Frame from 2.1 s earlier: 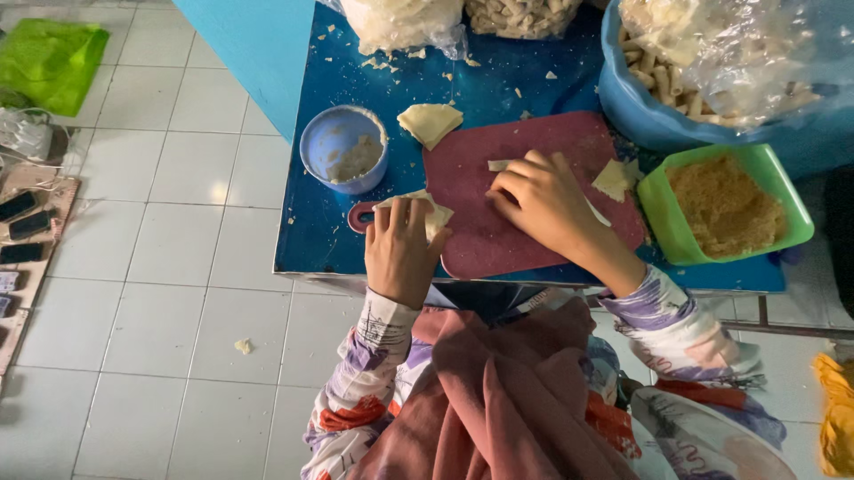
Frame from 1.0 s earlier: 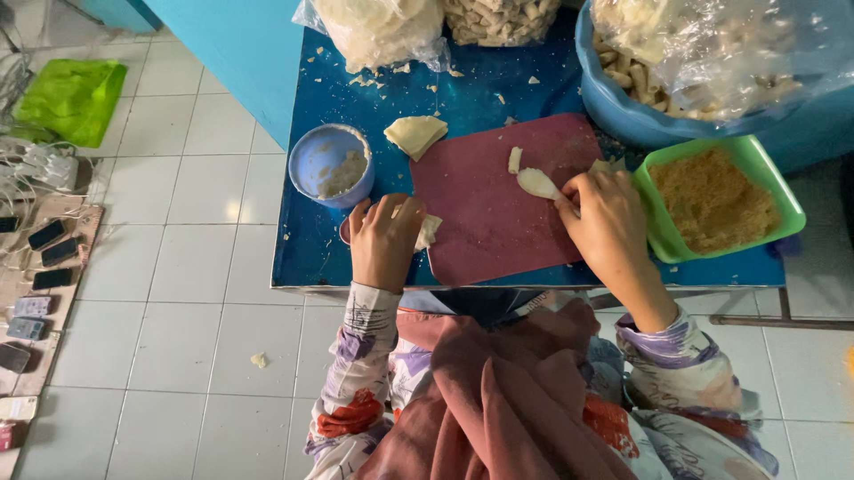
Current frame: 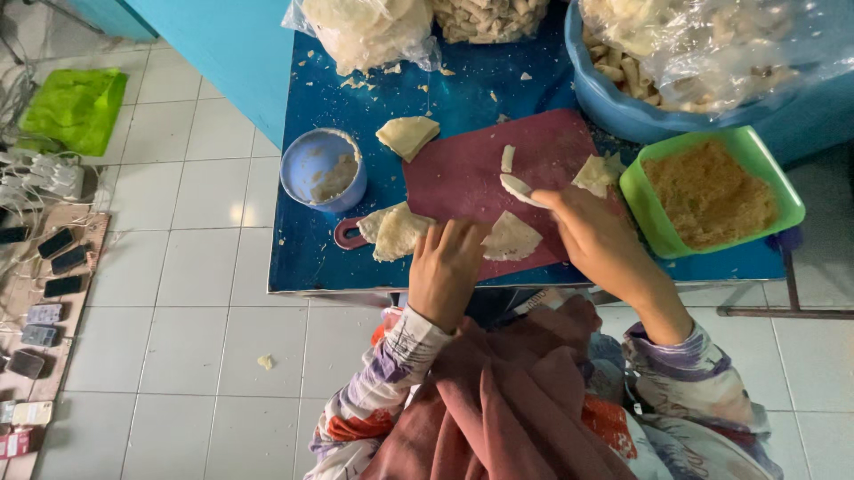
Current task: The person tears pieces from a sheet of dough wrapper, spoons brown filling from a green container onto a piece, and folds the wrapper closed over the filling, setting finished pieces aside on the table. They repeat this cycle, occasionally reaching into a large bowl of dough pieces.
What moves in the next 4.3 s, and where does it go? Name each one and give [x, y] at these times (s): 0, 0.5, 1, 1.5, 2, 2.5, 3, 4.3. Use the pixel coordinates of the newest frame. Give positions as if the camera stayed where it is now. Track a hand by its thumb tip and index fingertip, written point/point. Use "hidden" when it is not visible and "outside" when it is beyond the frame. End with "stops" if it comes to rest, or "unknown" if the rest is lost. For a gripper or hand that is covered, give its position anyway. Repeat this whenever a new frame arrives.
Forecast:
white plastic spoon: [528, 196] [530, 219] [529, 219] [538, 212] [537, 194] [563, 195] stops
pale dough wrapper piece: [510, 239] [507, 241] [507, 241] [507, 241] [507, 241] [507, 241] [507, 241] [489, 241]
left hand: [480, 253]/[485, 229] [479, 254]/[484, 239] [481, 255]/[484, 238] [482, 252]/[483, 237] [480, 254]/[484, 237] [490, 251]/[480, 245] [473, 239]/[465, 236] [497, 261]/[472, 246]
right hand: [557, 219]/[539, 195] [549, 237]/[517, 219] [543, 237]/[519, 218] [562, 233]/[527, 213] [574, 223]/[541, 199] [600, 218]/[609, 211] [684, 216]/[686, 214] [505, 256]/[499, 239]

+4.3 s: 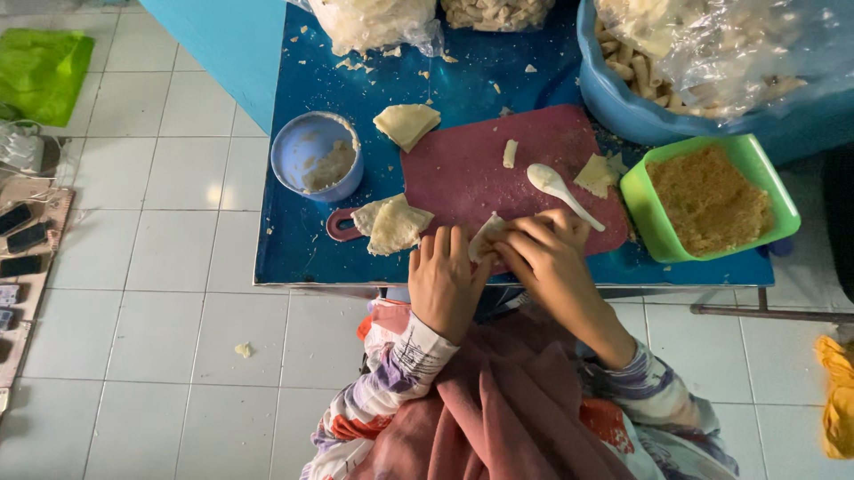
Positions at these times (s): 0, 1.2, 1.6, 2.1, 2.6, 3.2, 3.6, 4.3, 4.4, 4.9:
pale dough wrapper piece: [487, 237] [499, 232] [497, 230] [496, 232] [491, 230] [494, 229] [495, 230] [495, 226] [494, 225] [491, 219]
left hand: [489, 256]/[465, 241] [494, 250]/[485, 242] [498, 251]/[485, 233] [483, 260]/[488, 241] [489, 242]/[477, 237] [471, 251]/[480, 239] [480, 251]/[486, 232] [487, 242]/[481, 230] [485, 241]/[480, 232] [478, 243]/[486, 222]
right hand: [498, 252]/[493, 235] [512, 244]/[518, 235] [511, 252]/[499, 237] [504, 272]/[499, 243] [501, 243]/[504, 229] [501, 252]/[498, 237] [501, 251]/[501, 237] [501, 248]/[497, 230] [502, 245]/[500, 228] [503, 234]/[507, 221]

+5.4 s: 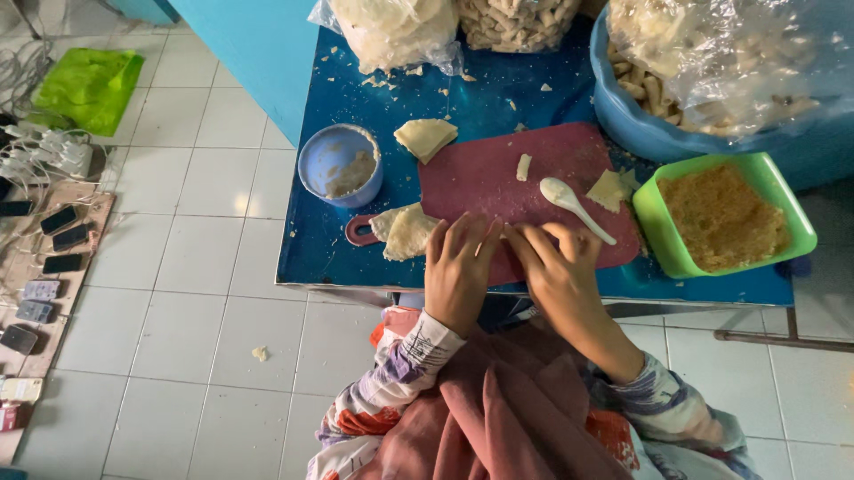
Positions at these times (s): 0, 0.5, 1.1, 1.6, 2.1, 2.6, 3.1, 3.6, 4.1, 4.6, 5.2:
white plastic spoon: [575, 207] [575, 207] [575, 207] [575, 207] [575, 207] [574, 194] [570, 200] [548, 211] [570, 172] [561, 198] [543, 219]
pale dough wrapper piece: [502, 226] [500, 221] [500, 167] stops
pale dough wrapper piece: hidden hidden hidden [425, 231] [467, 250] [519, 237] stops
torn dough wrapper scrap: [607, 191] [607, 191] [607, 191] [607, 191] [607, 191] [607, 191] [595, 192] [584, 192] [574, 193] [568, 180] [573, 189]
left hand: [487, 253]/[496, 219] [401, 241]/[409, 207] [411, 231]/[408, 221] [408, 224]/[409, 217] [465, 252]/[451, 204] [496, 261]/[500, 241] [498, 265]/[503, 245] [501, 266]/[506, 242] stops
right hand: [523, 255]/[509, 227] [509, 231]/[508, 216] [501, 209]/[508, 204] [466, 242]/[466, 232] [488, 244]/[487, 223] [570, 220]/[579, 198] [574, 213]/[579, 187] [574, 226]/[555, 209] [583, 191]/[578, 173] [578, 213]/[566, 191] [553, 234]/[531, 219]

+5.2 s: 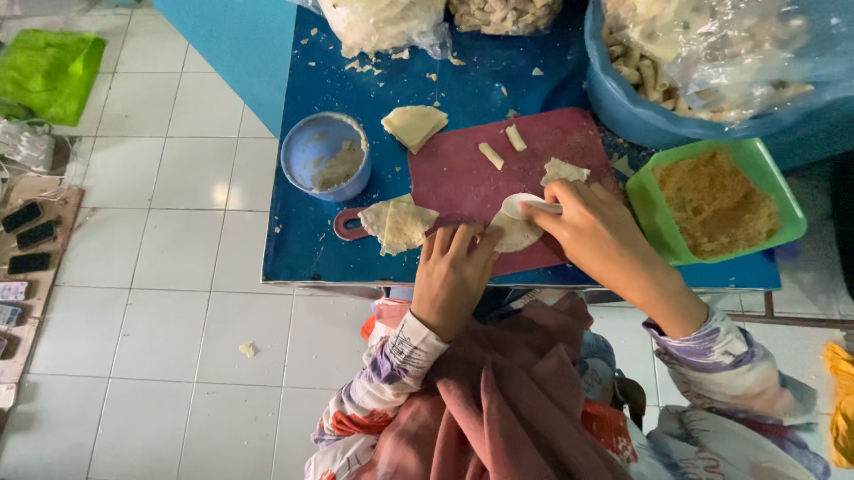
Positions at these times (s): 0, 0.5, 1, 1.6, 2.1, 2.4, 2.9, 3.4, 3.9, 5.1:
white plastic spoon: [536, 208] [530, 209] [565, 200] [574, 211] stops
pale dough wrapper piece: [515, 232] [515, 232] [515, 232] [515, 232] [515, 232] [515, 232] [492, 231] [493, 229] [500, 229] [508, 229]
left hand: [493, 257]/[500, 230] [495, 258]/[502, 231] [495, 256]/[498, 231] [481, 245]/[478, 231] [485, 239]/[476, 237] [484, 240]/[480, 239] [488, 245]/[476, 229] [500, 248]/[474, 222] [490, 243]/[478, 227] [497, 239]/[496, 232]
right hand: [545, 222]/[522, 208] [537, 231]/[513, 209] [579, 225]/[567, 211] [660, 207]/[659, 191] [677, 207]/[675, 201] [670, 191]/[673, 194] [499, 236]/[497, 227] [505, 239]/[506, 231] [517, 234]/[521, 227] [524, 236]/[533, 225]

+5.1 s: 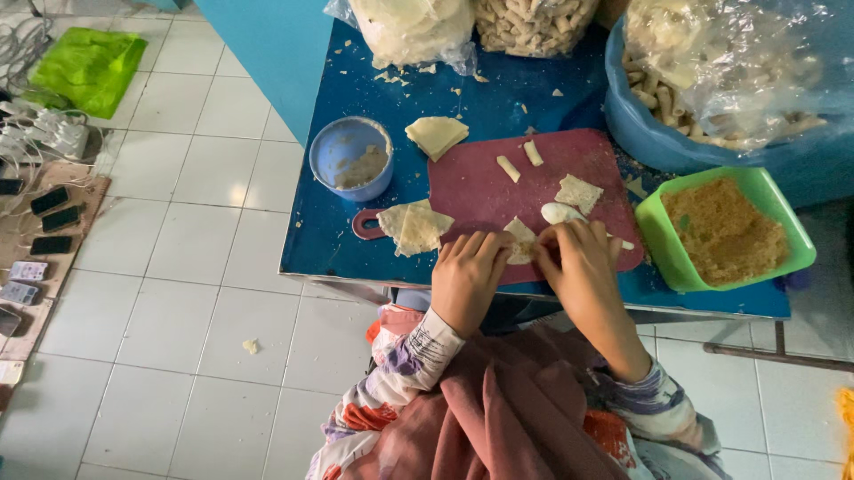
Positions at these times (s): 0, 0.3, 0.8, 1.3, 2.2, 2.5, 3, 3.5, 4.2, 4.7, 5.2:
pale dough wrapper piece: [519, 241] [519, 240] [516, 237] [513, 241] [515, 235] [514, 234] [514, 229] [514, 232] [508, 217] [518, 171] [519, 169]
pale dough wrapper piece: hidden hidden hidden hidden hidden hidden hidden hidden hidden [433, 224] [481, 235]
left hand: [508, 251]/[507, 244] [512, 250]/[505, 245] [512, 253]/[498, 243] [504, 270]/[499, 245] [506, 240]/[503, 236] [505, 240]/[503, 227] [499, 248]/[499, 236] [502, 243]/[509, 216] [485, 235]/[492, 203] [421, 224]/[417, 204] [474, 244]/[474, 231]
right hand: [534, 251]/[544, 241] [530, 246]/[538, 235] [526, 252]/[522, 242] [526, 263]/[515, 249] [521, 242]/[522, 233] [522, 249]/[519, 235] [522, 249]/[522, 237] [524, 245]/[519, 226] [528, 241]/[521, 212] [528, 170]/[529, 159] [499, 259]/[493, 227]

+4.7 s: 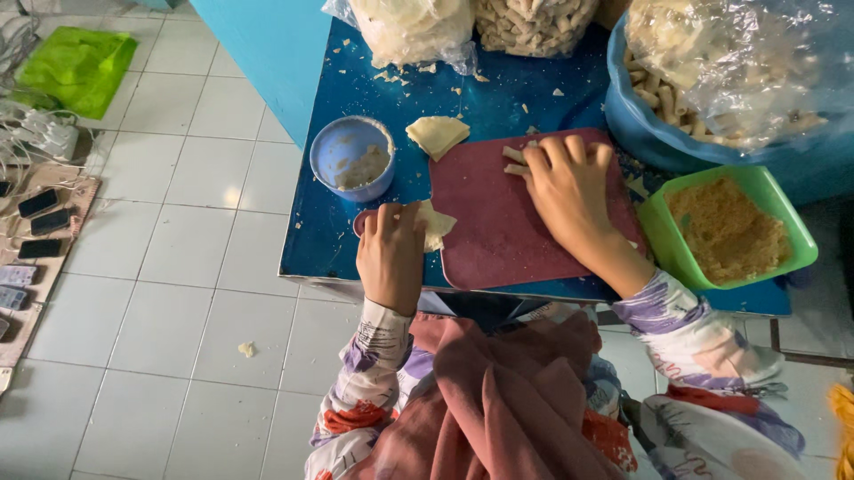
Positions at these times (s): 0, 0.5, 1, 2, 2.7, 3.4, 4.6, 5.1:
white plastic spoon: [590, 226] [590, 226] [580, 220] [543, 215] [542, 211] [528, 220] [532, 207] [575, 204]
pale dough wrapper piece: [432, 224] [482, 235] [517, 236] stops
left hand: [420, 224]/[417, 204] [474, 244]/[475, 231] [505, 251]/[512, 228] [500, 269]/[509, 247] stops
right hand: [528, 169]/[529, 158] [500, 259]/[493, 227] [566, 225]/[579, 201] [556, 228]/[551, 210] [554, 227]/[546, 207] [540, 235]/[526, 215] [540, 235]/[520, 210] [573, 248]/[570, 236]

